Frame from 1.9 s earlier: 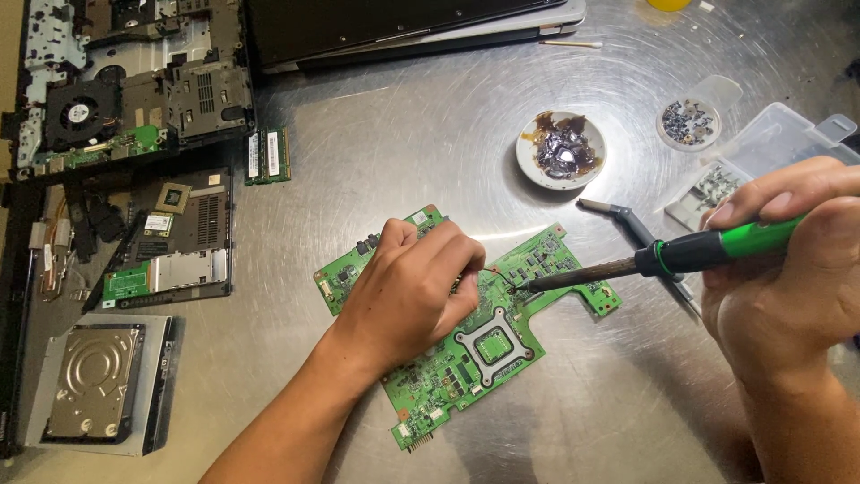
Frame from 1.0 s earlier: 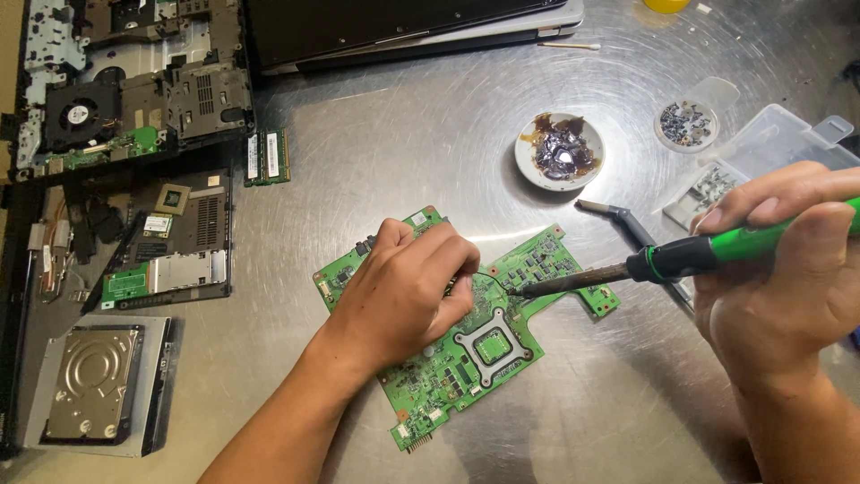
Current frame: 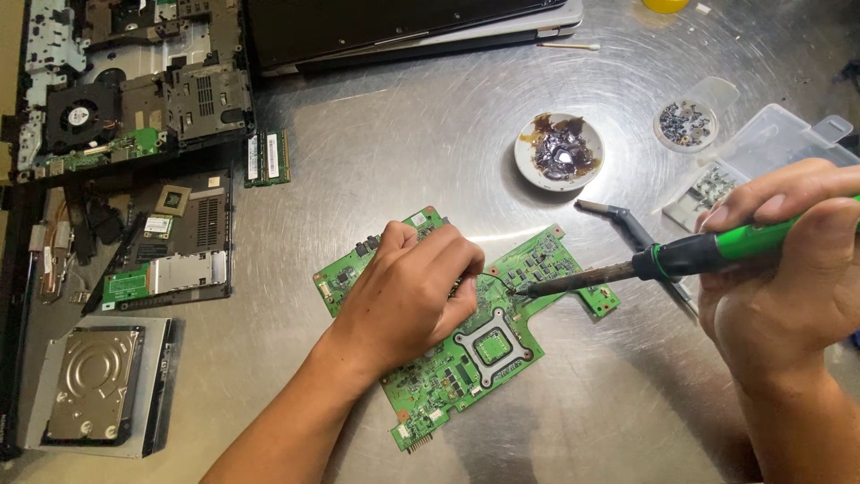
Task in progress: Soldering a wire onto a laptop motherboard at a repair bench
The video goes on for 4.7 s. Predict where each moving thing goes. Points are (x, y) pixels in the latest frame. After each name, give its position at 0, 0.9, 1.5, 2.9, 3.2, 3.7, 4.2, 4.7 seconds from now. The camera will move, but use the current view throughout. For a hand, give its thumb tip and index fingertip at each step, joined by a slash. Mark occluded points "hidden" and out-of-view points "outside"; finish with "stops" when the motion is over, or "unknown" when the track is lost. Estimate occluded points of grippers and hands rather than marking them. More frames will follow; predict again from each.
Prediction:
green and black soldering iron: (681, 257) (683, 253) (676, 257) (682, 254) (682, 253) (681, 252) (683, 252) (822, 196)
solder wire on yellow spool: (460, 282) (461, 282) (454, 281) (461, 282) (462, 282) (459, 280) (450, 279) (428, 255)
left hand: (464, 270)/(467, 277) (466, 266)/(470, 273) (458, 269)/(460, 274) (467, 268)/(470, 273) (468, 268)/(471, 272) (466, 264)/(468, 270) (460, 267)/(462, 272) (455, 247)/(455, 251)
right hand: (847, 203)/(776, 214) (848, 198)/(780, 212) (837, 210)/(772, 212) (843, 196)/(780, 213) (849, 200)/(781, 210) (843, 197)/(777, 213) outside/(784, 210) outside

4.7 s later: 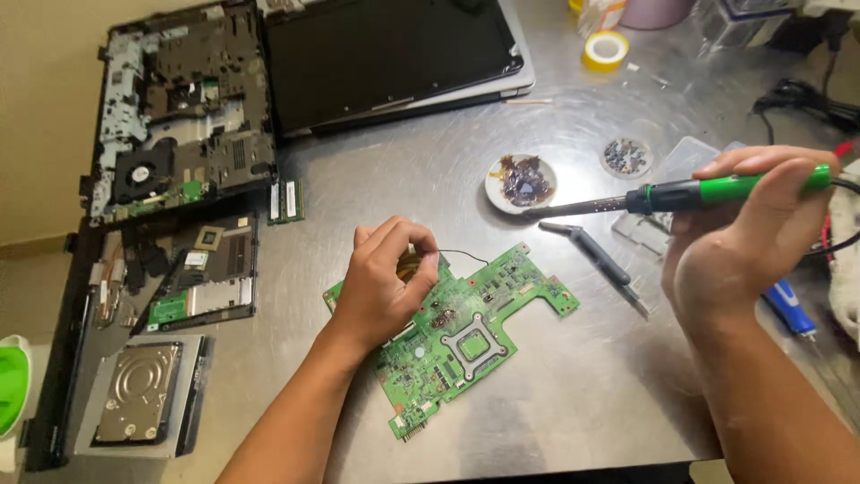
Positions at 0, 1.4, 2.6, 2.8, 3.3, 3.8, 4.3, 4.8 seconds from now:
green and black soldering iron: (676, 196) (630, 181) (629, 183) (629, 182) (629, 183) (635, 181) (648, 175) (654, 181)
solder wire on yellow spool: (411, 262) (483, 173) (483, 173) (483, 174) (484, 174) (481, 175) (476, 167) (454, 177)
left hand: (432, 255)/(432, 258) (487, 175)/(485, 175) (475, 177)/(478, 177) (476, 178)/(479, 176) (476, 179)/(479, 178) (478, 178)/(480, 176) (474, 167)/(478, 165) (468, 171)/(468, 172)
right hand: (809, 164)/(754, 175) (682, 174)/(670, 173) (682, 173)/(671, 174) (680, 173)/(672, 173) (683, 173)/(673, 172) (692, 169)/(678, 172) (734, 170)/(719, 165) (759, 177)/(727, 172)

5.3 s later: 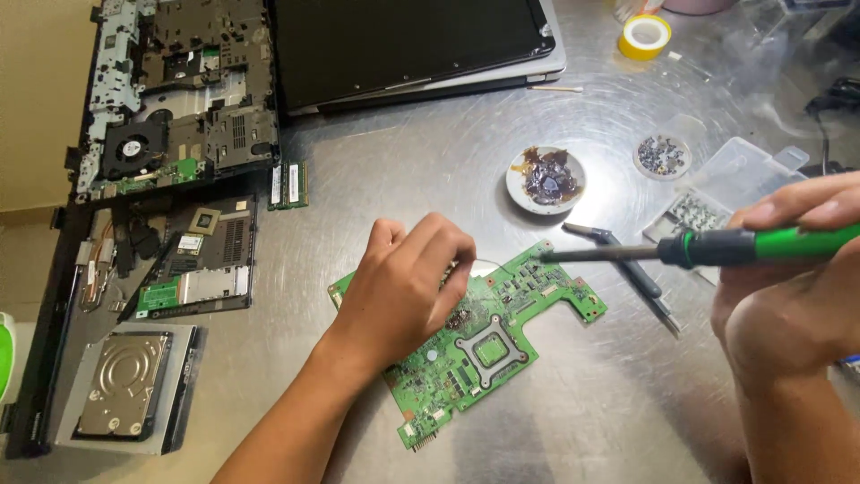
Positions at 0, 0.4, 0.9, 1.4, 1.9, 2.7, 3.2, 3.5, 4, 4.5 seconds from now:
green and black soldering iron: (709, 249) (675, 262) (667, 263) (662, 264) stops
solder wire on yellow spool: (453, 270) (482, 271) (486, 275) (486, 276) (484, 276) (480, 277) (478, 277) stops
left hand: (466, 256)/(466, 258) (473, 269)/(471, 271) (478, 273)/(475, 275) (476, 272)/(475, 274) (475, 274)/(472, 274) stops
right hand: outside/(818, 220) (830, 232)/(764, 229) (803, 225)/(744, 229) (790, 224)/(734, 229) (788, 224)/(734, 226) (783, 227)/(733, 229) (786, 224)/(734, 225) (785, 224)/(736, 225) (786, 220)/(736, 221) (783, 214)/(732, 218)

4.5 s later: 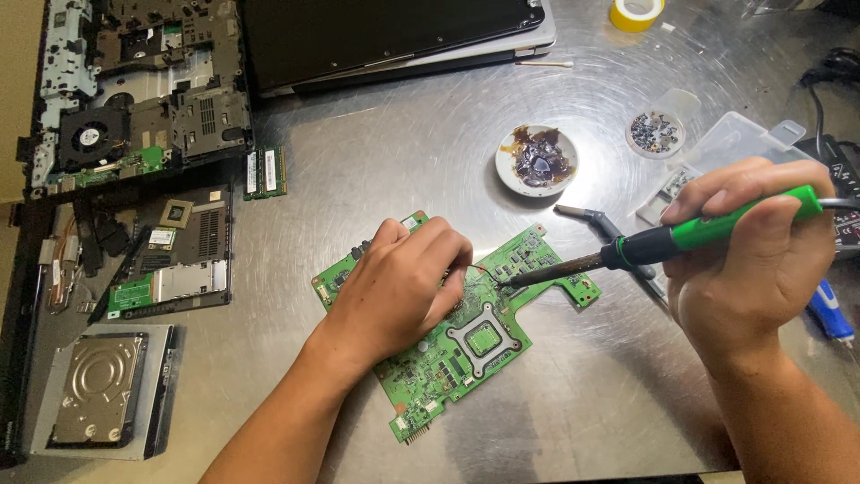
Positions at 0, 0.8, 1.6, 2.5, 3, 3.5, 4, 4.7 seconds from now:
green and black soldering iron: (656, 245) (654, 242) (655, 240) (733, 162) (738, 149) (706, 163) stops
solder wire on yellow spool: (461, 268) (461, 269) (472, 268) (433, 236) (467, 160) (504, 148) (495, 151) (508, 149)
left hand: (456, 266)/(455, 267) (456, 266)/(453, 269) (460, 267)/(457, 268) (445, 236)/(447, 235) (483, 159)/(485, 157) (507, 150)/(503, 151) stops
right hand: (790, 197)/(732, 200) (786, 192)/(729, 198) (788, 185)/(730, 197) outside/(839, 143) (858, 138)/(810, 137) (776, 150)/(745, 149) (761, 148)/(736, 150) (771, 150)/(740, 153)

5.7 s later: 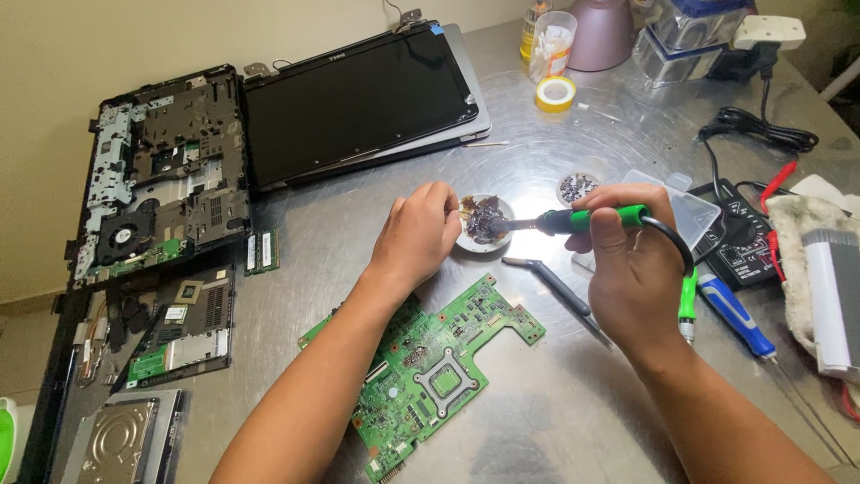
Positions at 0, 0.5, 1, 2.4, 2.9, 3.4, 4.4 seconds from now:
green and black soldering iron: (567, 222) (566, 221) (569, 222) hidden hidden (653, 240) (579, 221)
solder wire on yellow spool: (460, 211) (458, 209) (454, 209) (299, 262) (311, 264) (314, 261) (334, 279)
left hand: (452, 215)/(448, 214) (455, 215)/(451, 213) (451, 210)/(447, 209) (312, 258)/(311, 247) (322, 260)/(320, 255) (322, 262)/(323, 253) (347, 285)/(349, 260)
right hand: (605, 206)/(596, 209) (609, 207)/(600, 207) (623, 211)/(619, 204) unknown

